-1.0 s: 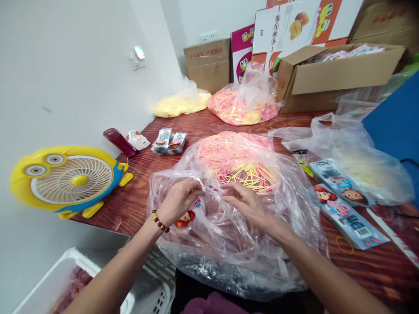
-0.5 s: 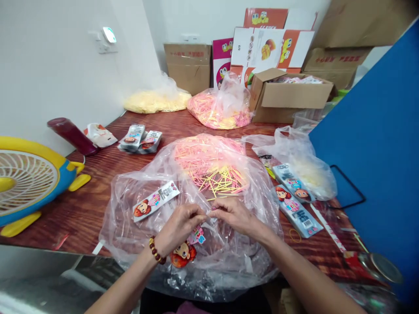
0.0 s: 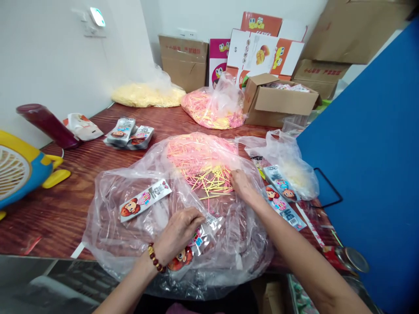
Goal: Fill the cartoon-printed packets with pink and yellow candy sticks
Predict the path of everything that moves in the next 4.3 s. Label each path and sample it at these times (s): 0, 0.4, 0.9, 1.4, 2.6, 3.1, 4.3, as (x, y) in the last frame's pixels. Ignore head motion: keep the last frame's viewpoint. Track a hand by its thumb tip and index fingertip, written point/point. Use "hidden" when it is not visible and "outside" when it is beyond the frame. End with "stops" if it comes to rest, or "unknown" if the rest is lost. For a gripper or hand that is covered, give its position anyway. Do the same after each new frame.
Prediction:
cartoon-printed packet: (195, 243) (194, 244) (192, 246) (193, 249) (182, 239) (182, 240) (196, 229)
bunch of pink and yellow candy sticks: hidden hidden hidden hidden (222, 191) (221, 194) (216, 199)
left hand: (204, 217)/(201, 230) (202, 219)/(201, 231) (201, 221)/(202, 232) (204, 221)/(205, 232) (184, 215)/(185, 217) (184, 216)/(185, 218) (203, 210)/(205, 210)
right hand: (231, 178)/(229, 179) (232, 176)/(231, 173) (229, 180)/(228, 180) (226, 181)/(225, 184) (210, 197)/(209, 202) (215, 198)/(210, 203) (212, 195)/(206, 192)

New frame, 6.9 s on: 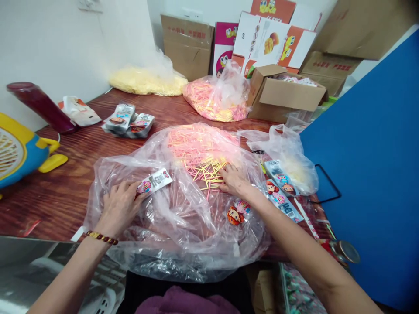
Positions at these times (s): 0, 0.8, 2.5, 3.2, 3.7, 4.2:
cartoon-printed packet: (148, 185) (148, 185) (146, 187) (163, 198) (163, 207) (170, 216)
bunch of pink and yellow candy sticks: hidden hidden (215, 171) (218, 173) (224, 166) (223, 176)
left hand: (146, 192)/(143, 186) (147, 192)/(145, 184) (142, 184)/(144, 184) (169, 183)/(166, 179) (173, 189)/(169, 189) (182, 192)/(178, 196)
right hand: (220, 185)/(219, 175) (215, 182)/(209, 174) (209, 174)/(209, 174) (211, 176)/(210, 174) (219, 170)/(218, 169) (222, 189)/(215, 190)

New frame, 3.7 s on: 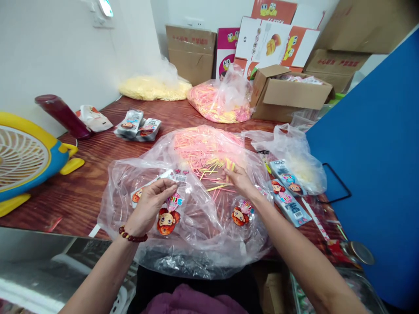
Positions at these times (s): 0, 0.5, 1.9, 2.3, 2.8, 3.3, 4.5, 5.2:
cartoon-printed packet: (172, 205) (178, 213) (193, 218) (194, 220) (194, 214) (198, 212) (207, 191) (224, 194)
bunch of pink and yellow candy sticks: (229, 166) (228, 176) (232, 178) (216, 181) (216, 180) (245, 168) (212, 183) (231, 185)
left hand: (180, 188)/(177, 188) (189, 191)/(186, 195) (206, 194)/(198, 200) (209, 198)/(202, 207) (212, 196)/(203, 204) (210, 190)/(206, 202) (208, 177)/(213, 180) (219, 180)/(224, 178)
right hand: (224, 170)/(223, 169) (227, 189)/(221, 190) (225, 181)/(223, 182) (213, 187)/(214, 192) (215, 186)/(217, 192) (244, 159)/(240, 160) (224, 178)/(218, 164) (246, 180)/(247, 185)

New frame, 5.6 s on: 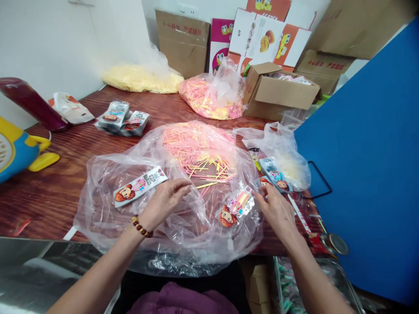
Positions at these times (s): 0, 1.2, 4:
left hand: (190, 187)/(194, 186) (204, 193)/(204, 195) unknown
right hand: (258, 192)/(259, 192) (220, 172)/(218, 172) (200, 173)/(201, 173)

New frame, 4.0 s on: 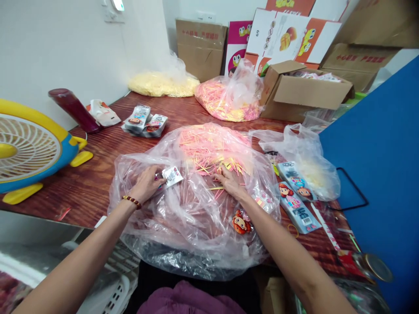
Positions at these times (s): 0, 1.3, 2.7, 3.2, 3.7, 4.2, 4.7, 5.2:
cartoon-printed packet: (160, 181) (159, 183) (199, 212) (204, 210) (202, 210) (206, 207) (211, 196) (250, 214)
bunch of pink and yellow candy sticks: (223, 168) (227, 167) (227, 170) (243, 171) (238, 175) (224, 182) (216, 188) (257, 206)
right hand: (214, 175)/(216, 175) (219, 170)/(219, 171) (222, 177)/(225, 181) (240, 163)/(236, 163) (239, 164)/(236, 164) (226, 174)/(220, 163) (225, 186)/(222, 184) (265, 199)/(267, 208)

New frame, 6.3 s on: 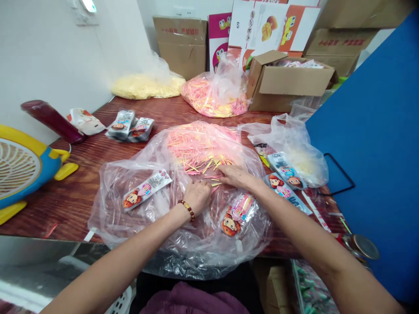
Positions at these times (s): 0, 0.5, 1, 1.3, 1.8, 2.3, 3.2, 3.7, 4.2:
bunch of pink and yellow candy sticks: hidden hidden hidden hidden (194, 171) (189, 172) (188, 173) (203, 168) (212, 165)
left hand: (208, 194)/(208, 192) (208, 189)/(208, 187) (207, 176)/(209, 178) (197, 170)/(200, 170) (185, 182)/(184, 186) (186, 182)/(184, 185) (184, 183)/(188, 183) (165, 179)/(170, 176) (150, 183)/(149, 177)
right hand: (222, 179)/(220, 176) (219, 180)/(215, 177) (222, 171)/(223, 175) (212, 169)/(211, 172) (205, 173)/(202, 170) (192, 172)/(193, 170) (193, 177)/(192, 171) (202, 172)/(197, 171) (205, 168)/(207, 164)

